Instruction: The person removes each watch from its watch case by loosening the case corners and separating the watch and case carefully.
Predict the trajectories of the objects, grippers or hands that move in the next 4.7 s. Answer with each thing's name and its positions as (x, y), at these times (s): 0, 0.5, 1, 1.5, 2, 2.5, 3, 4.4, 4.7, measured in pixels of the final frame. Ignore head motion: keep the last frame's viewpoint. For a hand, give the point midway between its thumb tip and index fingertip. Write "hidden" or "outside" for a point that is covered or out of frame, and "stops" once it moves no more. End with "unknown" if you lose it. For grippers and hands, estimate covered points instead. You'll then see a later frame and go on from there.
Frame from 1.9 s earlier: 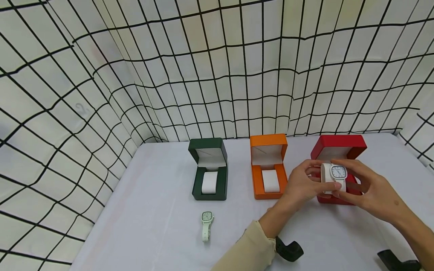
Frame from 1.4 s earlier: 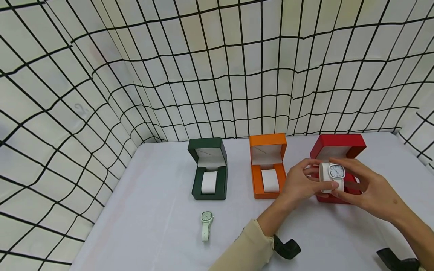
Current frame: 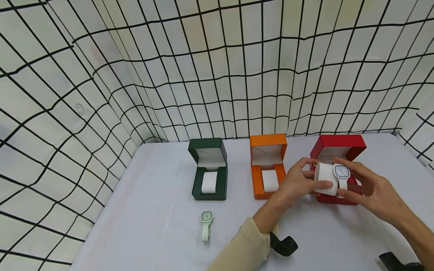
white square-faced watch: (342, 175) (342, 174) (343, 174) (345, 176) (347, 180) (349, 190) (348, 200) (347, 222) (347, 223)
right hand: (326, 174) (329, 169) (330, 169) (335, 169) (337, 174) (339, 181) (336, 192) (334, 213) (333, 214)

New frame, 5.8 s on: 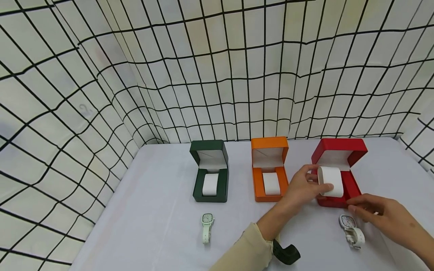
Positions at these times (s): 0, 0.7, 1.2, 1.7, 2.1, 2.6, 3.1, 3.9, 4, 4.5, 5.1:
white watch cushion: (331, 181) (338, 183) (343, 182) (344, 183) (345, 183) (344, 182) (342, 183) (341, 184) stops
left hand: (316, 176) (323, 177) (326, 178) (328, 181) (328, 181) (328, 181) (326, 180) stops
right hand: (338, 204) (338, 185) (341, 184) (342, 184) (343, 181) (342, 180) (341, 181) (338, 182) stops

